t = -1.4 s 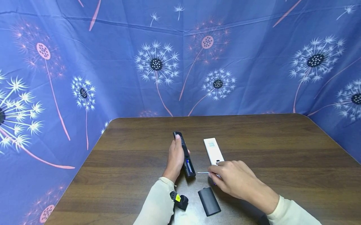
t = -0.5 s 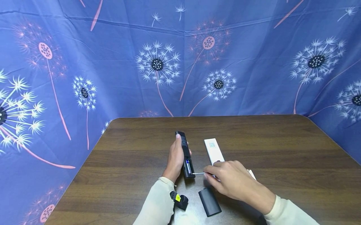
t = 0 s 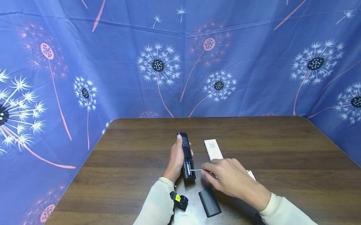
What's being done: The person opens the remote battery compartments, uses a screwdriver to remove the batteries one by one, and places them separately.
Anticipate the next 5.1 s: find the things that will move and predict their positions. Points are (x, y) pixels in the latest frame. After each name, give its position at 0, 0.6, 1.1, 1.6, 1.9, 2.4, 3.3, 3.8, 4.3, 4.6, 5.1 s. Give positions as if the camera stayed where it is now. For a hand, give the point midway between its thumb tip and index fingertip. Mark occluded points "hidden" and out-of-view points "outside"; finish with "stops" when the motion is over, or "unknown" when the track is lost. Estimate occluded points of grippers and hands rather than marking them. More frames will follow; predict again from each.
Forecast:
yellow-handled screwdriver: (209, 171) (207, 166) (205, 163) (205, 162) (205, 162) (205, 162) (204, 163) (205, 164) stops
right hand: (206, 173) (204, 168) (202, 165) (202, 164) (202, 164) (204, 165) (203, 168) (204, 169) (205, 169) stops

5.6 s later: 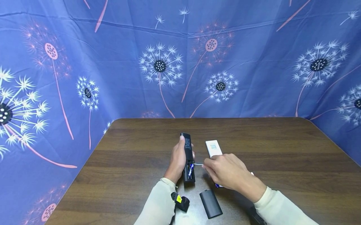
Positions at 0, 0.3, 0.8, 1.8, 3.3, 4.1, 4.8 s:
yellow-handled screwdriver: (210, 166) (211, 166) (213, 167) (213, 168) (214, 165) (224, 163) (239, 162)
blue and silver battery: (191, 171) (192, 170) (192, 170) (213, 190) stops
right hand: (211, 170) (211, 170) (213, 171) (212, 171) (213, 168) (223, 166) (234, 163)

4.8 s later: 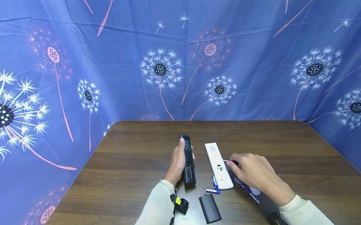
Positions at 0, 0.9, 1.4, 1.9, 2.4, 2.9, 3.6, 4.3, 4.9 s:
yellow-handled screwdriver: (238, 164) (252, 162) (261, 161) (266, 162) (273, 163) (273, 164) (275, 173) stops
right hand: (234, 165) (248, 161) (258, 161) (265, 163) (273, 164) (274, 164) (277, 167) (275, 164) (276, 162)

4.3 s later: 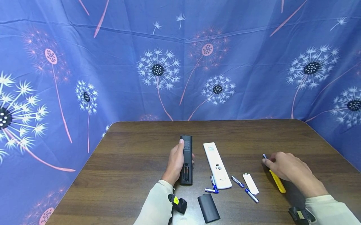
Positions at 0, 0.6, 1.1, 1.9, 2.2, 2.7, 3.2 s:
yellow-handled screwdriver: (272, 172) (272, 172) (272, 171) (265, 172) (262, 172) (255, 172) (252, 173)
left hand: (188, 144) (188, 145) (189, 145) (190, 146) (189, 147) (188, 149) (187, 151)
right hand: (272, 163) (273, 160) (274, 160) (273, 160) (272, 160) (267, 160) (261, 160)

